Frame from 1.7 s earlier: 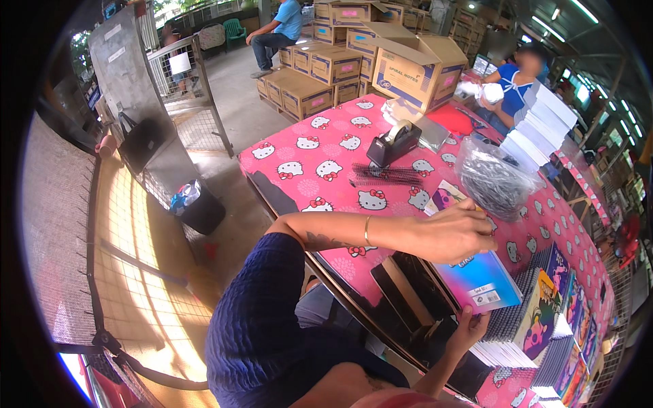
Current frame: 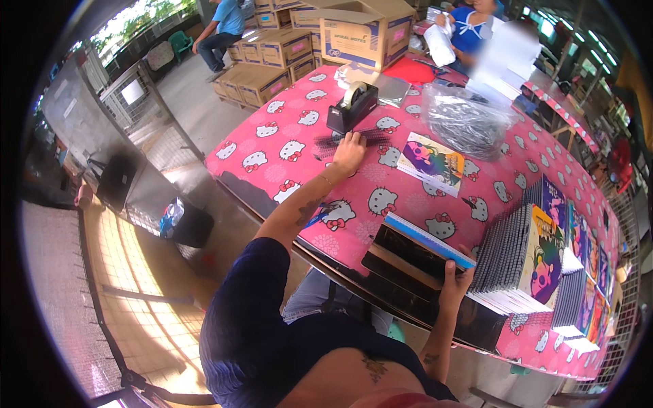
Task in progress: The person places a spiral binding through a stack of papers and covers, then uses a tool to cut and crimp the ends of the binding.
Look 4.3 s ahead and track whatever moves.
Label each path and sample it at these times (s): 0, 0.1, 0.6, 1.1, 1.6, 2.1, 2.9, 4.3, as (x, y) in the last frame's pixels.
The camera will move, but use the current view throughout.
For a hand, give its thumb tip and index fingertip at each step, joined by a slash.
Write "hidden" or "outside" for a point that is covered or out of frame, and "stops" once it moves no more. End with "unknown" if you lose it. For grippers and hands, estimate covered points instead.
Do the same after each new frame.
Glam Girl notebook with blue back cover: (428, 243) (429, 243) (446, 250) (448, 251) (409, 226) (411, 232) (424, 235) (439, 253)
black spiral binding coil: (355, 143) (355, 143) (364, 191) (367, 206) (376, 202) (383, 204) hidden (421, 231)
left hand: (365, 149)/(365, 139) (363, 144)/(365, 137) (379, 196)/(385, 181) (376, 211)/(370, 212) (401, 223)/(408, 192) (403, 223)/(405, 213) (401, 260)/(408, 218) (426, 251)/(434, 226)
right hand: (450, 261)/(459, 250) (448, 261)/(459, 251) (395, 225)/(399, 213) (399, 218)/(401, 210) (413, 223)/(414, 217) (414, 223)/(416, 219) (421, 221)/(422, 214) (452, 267)/(472, 244)

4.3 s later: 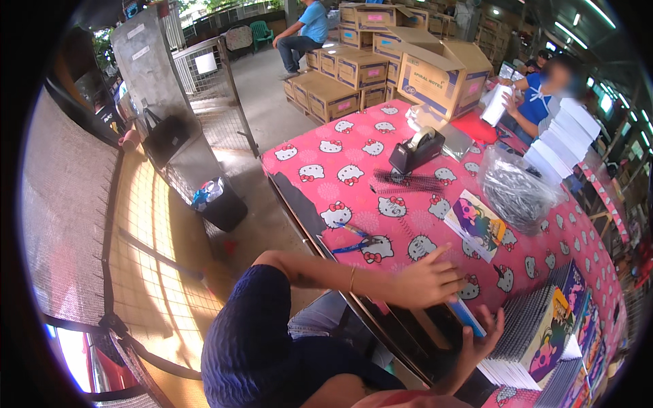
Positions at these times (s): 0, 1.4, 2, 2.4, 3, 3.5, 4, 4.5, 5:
Glam Girl notebook with blue back cover: (459, 310) (450, 286) (446, 284) (443, 278) (442, 274) (443, 275) (445, 276) (590, 319) (555, 343)
black spiral binding coil: (449, 286) (457, 276) (452, 277) (448, 273) (448, 271) (448, 273) (446, 274) hidden hidden
left hand: (448, 305)/(462, 284) (427, 350)/(460, 324) (453, 346)/(488, 313) (462, 323)/(469, 314) (467, 327)/(469, 318) (463, 325)/(466, 317) (458, 322)/(472, 315) (556, 277)/(576, 277) (526, 316)/(543, 321)
right hand: (466, 326)/(491, 310) (468, 319)/(468, 312) (464, 323)/(466, 312) (472, 329)/(478, 322) (473, 333)/(477, 326) (477, 327)/(478, 327) (470, 329)/(477, 325) (539, 385)/(551, 382) (527, 400)/(549, 396)

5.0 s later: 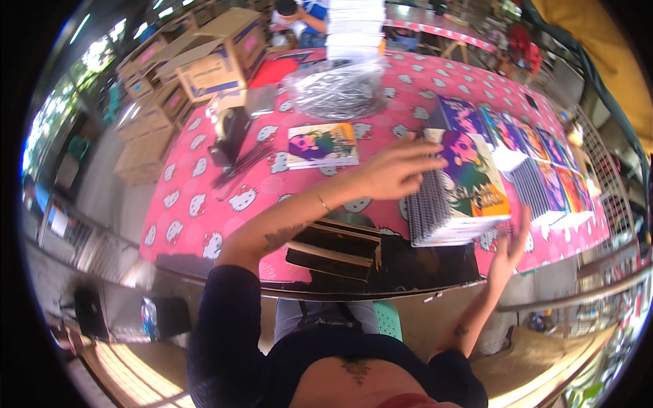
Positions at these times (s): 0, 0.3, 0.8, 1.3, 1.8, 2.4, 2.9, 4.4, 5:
Glam Girl notebook with blue back cover: (322, 145) (318, 145) (335, 193) (347, 207) (367, 208) (313, 230) (343, 228) (329, 223) (346, 216)
black spiral binding coil: hidden hidden hidden hidden hidden hidden (256, 166) (255, 197) (253, 188)
left hand: (420, 176)/(441, 165) (315, 166)/(320, 159) (340, 183)/(345, 164) (357, 207)/(362, 187) (380, 205)/(377, 197) (299, 211)/(269, 186) (279, 171)/(273, 160) (264, 198)/(259, 191) (265, 185)/(261, 173)
right hand: (507, 229)/(525, 209) (411, 253)/(414, 238) (382, 208)/(398, 184) (387, 216)/(389, 204) (389, 219)/(394, 205) (369, 223)/(382, 198) (390, 223)/(393, 208) (375, 212)/(389, 189) (302, 209)/(301, 201)

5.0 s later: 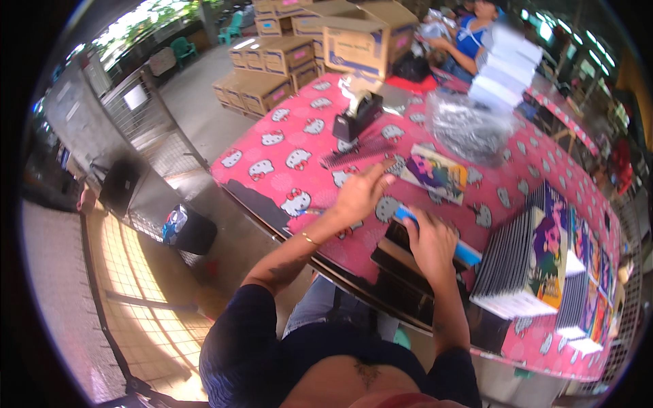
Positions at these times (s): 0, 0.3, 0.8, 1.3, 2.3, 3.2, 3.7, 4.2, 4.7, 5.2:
Glam Girl notebook with blue back cover: (457, 247) (453, 245) (454, 246) (458, 249) (426, 238) (438, 249) (431, 246) (432, 246) (419, 238) (415, 234)
black spiral binding coil: (375, 175) (366, 211) (371, 206) (354, 200) (372, 205) (387, 211) (399, 213) (396, 213) (412, 229) (416, 227)
left hand: (388, 179)/(390, 167) (379, 216)/(382, 206) (378, 212)/(378, 202) (402, 241)/(397, 200) (419, 229)/(428, 187) (421, 276)/(441, 242) (426, 245)/(434, 234) (426, 251)/(437, 232) (408, 292)/(426, 258) (421, 287)/(440, 251)
right hand: (412, 219)/(414, 211) (404, 218)/(408, 213) (404, 221)/(407, 215) (413, 224)/(412, 216) (429, 237)/(430, 225) (438, 254)/(451, 244) (438, 256)/(445, 250) (438, 256)/(446, 251) (434, 253)/(447, 249) (434, 262)/(434, 249)

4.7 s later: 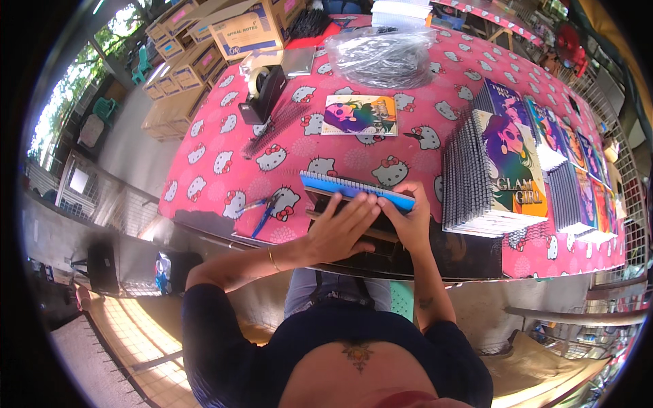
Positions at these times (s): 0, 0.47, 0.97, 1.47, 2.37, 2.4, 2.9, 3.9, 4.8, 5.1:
Glam Girl notebook with blue back cover: (357, 191) (354, 188) (351, 185) (334, 177) (521, 122) (538, 118) (587, 151) (518, 164) stops
Glam Girl notebook with blue back cover: (360, 115) (360, 115) (360, 115) (360, 115) (360, 115) (360, 115) (360, 115) (365, 113) (371, 189) (350, 189)
black spiral binding coil: (352, 183) (353, 180) (347, 178) (333, 171) (440, 147) (446, 146) (540, 131) (489, 163) stops
left hand: (371, 249)/(374, 208) (381, 240)/(386, 196) (393, 223)/(392, 181) (393, 202)/(392, 190) (441, 124)/(480, 114) (462, 130)/(503, 124) (581, 98)/(577, 86) (361, 137)/(364, 123) (378, 186)/(387, 172) (313, 180)/(312, 162)
right hand: (382, 200)/(394, 190) (386, 209)/(381, 195) (386, 208)/(385, 190) (405, 201)/(404, 194) (550, 217)/(556, 208) (546, 214)/(548, 204) (513, 201)/(571, 194) (397, 226)/(409, 193) (400, 213)/(411, 193) (382, 207)/(398, 185)

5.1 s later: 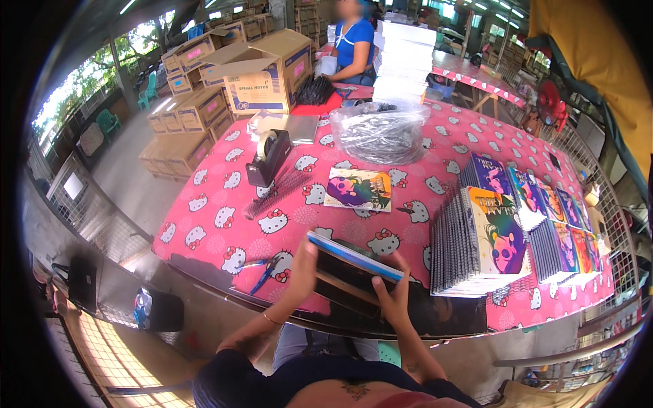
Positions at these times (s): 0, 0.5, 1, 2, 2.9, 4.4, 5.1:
Glam Girl notebook with blue back cover: (355, 259) (372, 262) (373, 258) (393, 258) (350, 248) (367, 256) (378, 262)
black spiral binding coil: hidden (276, 186) (306, 262) (298, 245) (295, 238) (310, 246) (321, 244)
left hand: (314, 247)/(313, 230) (285, 187)/(283, 183) (314, 258)/(312, 231) (307, 247)/(303, 244) (332, 251)/(333, 239) (353, 290)/(354, 254) (370, 290)/(370, 254)
right hand: (377, 275)/(391, 255) (395, 276)/(401, 264) (394, 269)/(405, 254) (328, 248)/(328, 242) (348, 247)/(347, 239) (375, 260)/(370, 248) (388, 266)/(398, 238)

